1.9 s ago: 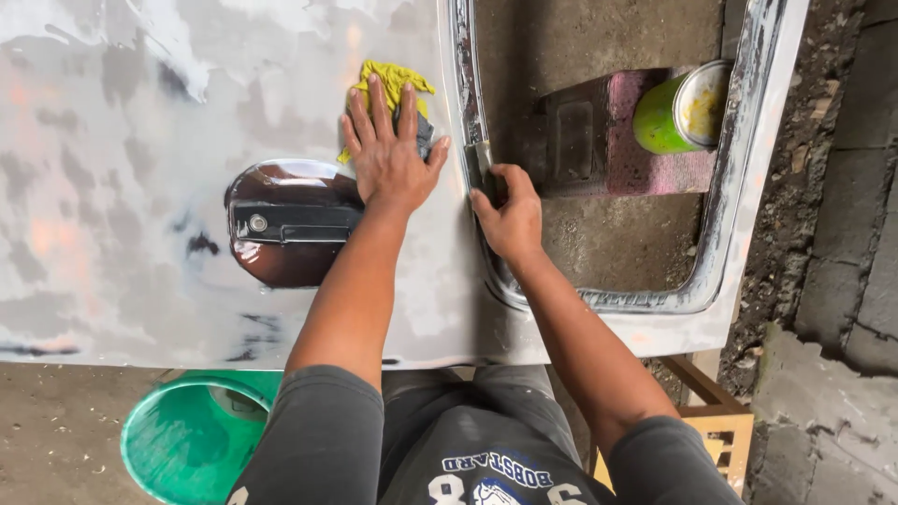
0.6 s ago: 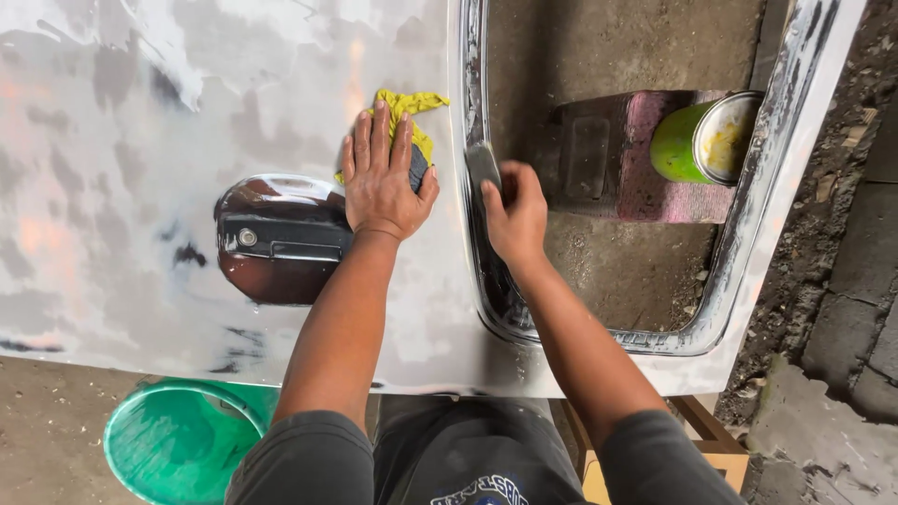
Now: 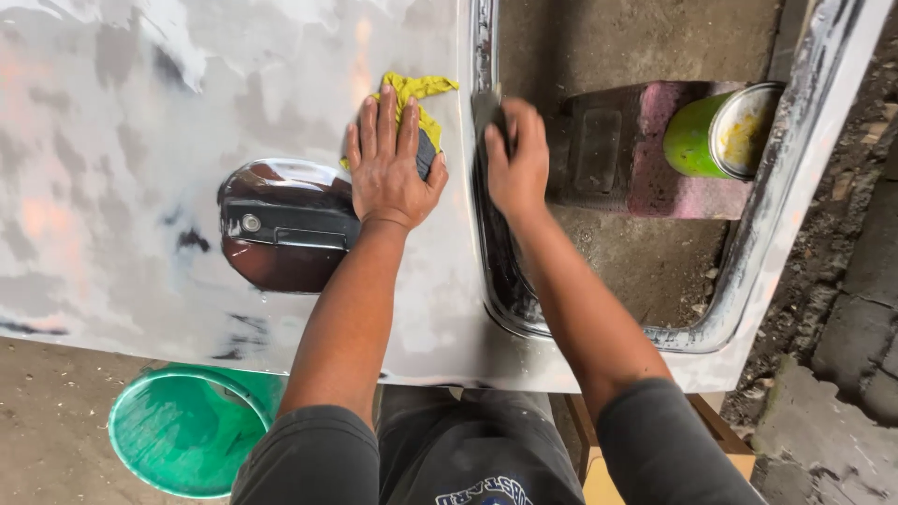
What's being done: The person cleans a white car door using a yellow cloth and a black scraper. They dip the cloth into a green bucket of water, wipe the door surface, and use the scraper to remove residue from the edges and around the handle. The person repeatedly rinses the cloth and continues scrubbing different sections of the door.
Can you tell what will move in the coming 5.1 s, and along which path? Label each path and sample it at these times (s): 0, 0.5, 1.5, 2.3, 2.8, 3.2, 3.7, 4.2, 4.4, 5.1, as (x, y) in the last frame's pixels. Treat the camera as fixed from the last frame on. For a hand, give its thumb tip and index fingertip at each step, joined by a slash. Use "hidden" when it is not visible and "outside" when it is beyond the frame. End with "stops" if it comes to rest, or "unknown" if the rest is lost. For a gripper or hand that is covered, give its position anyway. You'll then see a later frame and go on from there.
black scraper: (488, 123) (493, 205) (476, 162) (474, 40) (467, 76) (482, 194) (478, 140) (481, 36) (484, 159) (481, 188)
right hand: (493, 132)/(506, 107) (495, 208)/(506, 187) (473, 178)/(483, 149) (469, 67)/(481, 48) (465, 90)/(476, 72) (478, 207)/(486, 185) (477, 152)/(481, 130) (478, 54)/(481, 51) (489, 177)/(488, 165) (483, 208)/(491, 164)

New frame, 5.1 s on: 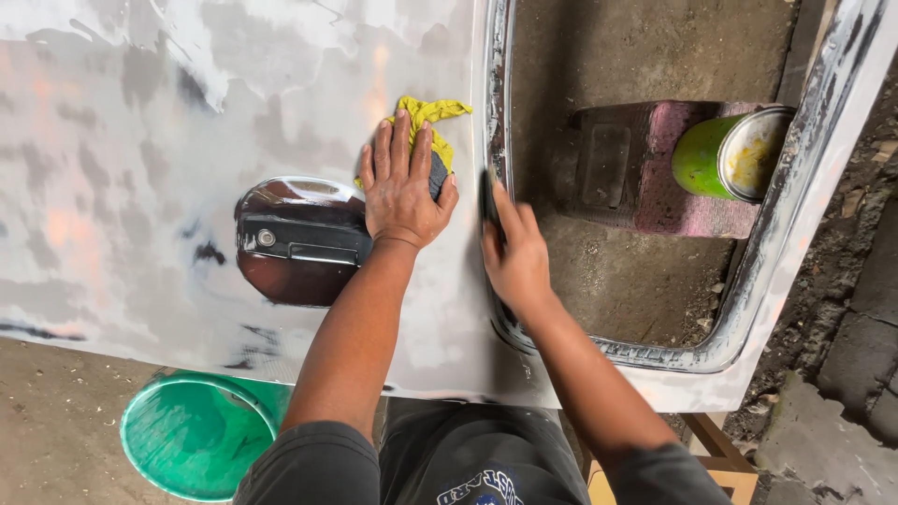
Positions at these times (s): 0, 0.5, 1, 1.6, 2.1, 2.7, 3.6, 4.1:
black scraper: (490, 205) (483, 99) (485, 83) (483, 108) (495, 206) (497, 250) (490, 155) (499, 272)
right hand: (491, 223)/(499, 181) (489, 128)/(497, 69) (485, 115)/(493, 58) (487, 131)/(491, 77) (498, 228)/(503, 183) (492, 268)/(497, 227) (493, 175)/(497, 126) (494, 292)/(497, 253)

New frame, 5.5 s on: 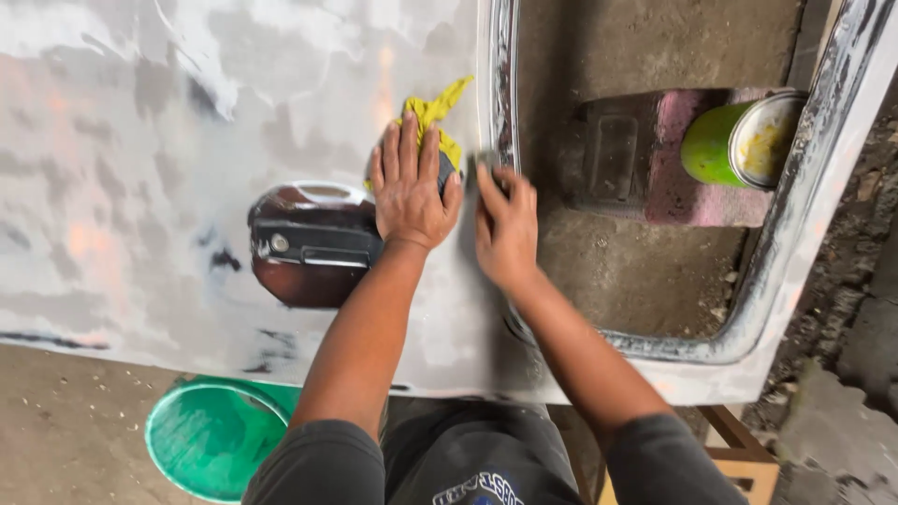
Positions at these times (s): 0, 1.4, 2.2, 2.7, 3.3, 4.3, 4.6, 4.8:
black scraper: (490, 180) (495, 215) (491, 250) (483, 273) (485, 212) (492, 155) (543, 191) (530, 254)
right hand: (484, 208)/(481, 168) (491, 240)/(489, 203) (486, 278)/(482, 240) (485, 306)/(476, 274) (487, 244)/(473, 207) (496, 169)/(506, 130) (541, 213)/(532, 192) (526, 258)/(532, 253)

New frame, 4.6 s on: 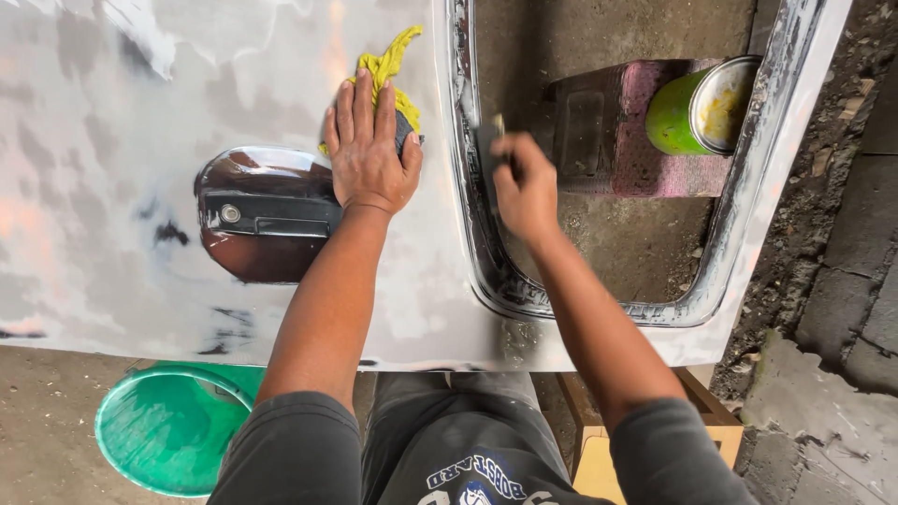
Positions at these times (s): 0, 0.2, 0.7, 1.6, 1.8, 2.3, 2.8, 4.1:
black scraper: (505, 149) (496, 214) (497, 211) (493, 161) (500, 196) (492, 164) (488, 111) (506, 112)
right hand: (505, 171)/(495, 150) (492, 219)/(498, 213) (488, 214)/(506, 199) (491, 167)/(502, 148) (494, 199)/(506, 185) (488, 165)/(499, 147) (484, 120)/(499, 99) (519, 117)/(542, 109)

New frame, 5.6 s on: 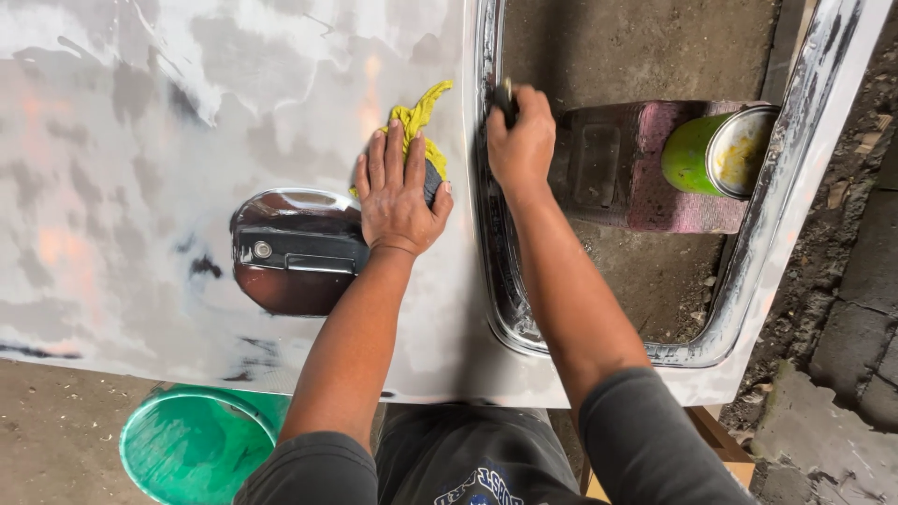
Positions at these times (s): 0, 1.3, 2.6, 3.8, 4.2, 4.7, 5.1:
yellow cloth with grey pad: (408, 144) (407, 145) (405, 145) (406, 145) (409, 149) (476, 277) (492, 197)
black scraper: (504, 107) (505, 124) (502, 112) (503, 107) (516, 247) (522, 243) (573, 325)
left hand: (444, 186)/(417, 133) (444, 187)/(417, 134) (441, 184)/(413, 131) (443, 184)/(413, 129) (447, 190)/(417, 133) (503, 322)/(488, 268) (520, 233)/(505, 181)
right hand: (499, 109)/(508, 95) (496, 126)/(508, 118) (492, 113)/(507, 106) (495, 110)/(509, 107) (508, 241)/(517, 233) (513, 252)/(522, 236) (564, 328)/(573, 312)

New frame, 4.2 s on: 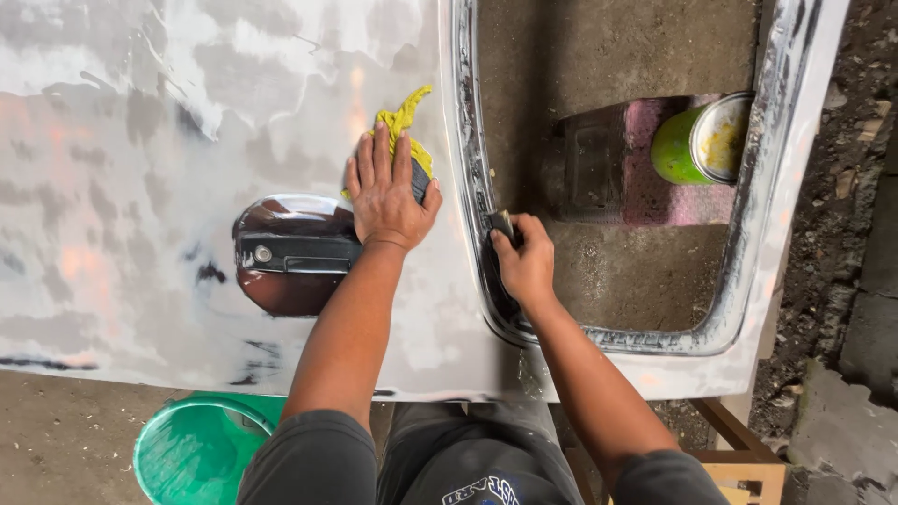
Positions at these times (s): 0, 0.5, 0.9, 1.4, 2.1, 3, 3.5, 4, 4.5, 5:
yellow cloth with grey pad: (394, 147) (467, 267) (477, 188) (509, 315) (526, 333) (427, 299) (433, 298) (433, 323) stops
black scraper: (504, 234) (509, 231) (566, 309) (594, 321) (639, 337) (541, 343) (569, 341) (583, 356) (587, 363) (531, 357)
left hand: (433, 184)/(401, 132) (496, 309)/(478, 257) (507, 221)/(489, 172) (548, 345)/(525, 302) (556, 363)/(558, 344) (460, 328)/(447, 300) (472, 330)/(457, 301) (476, 335)/(446, 312) (475, 343)/(443, 316) (477, 345)/(448, 317)
right hand: (495, 230)/(503, 221) (501, 240)/(509, 224) (557, 312)/(565, 295) (582, 323)/(591, 308) (631, 343)/(641, 327) (537, 348)/(536, 336) (566, 345)/(564, 334) (584, 359)/(584, 347) (588, 368)/(588, 357) (537, 363)/(535, 349)

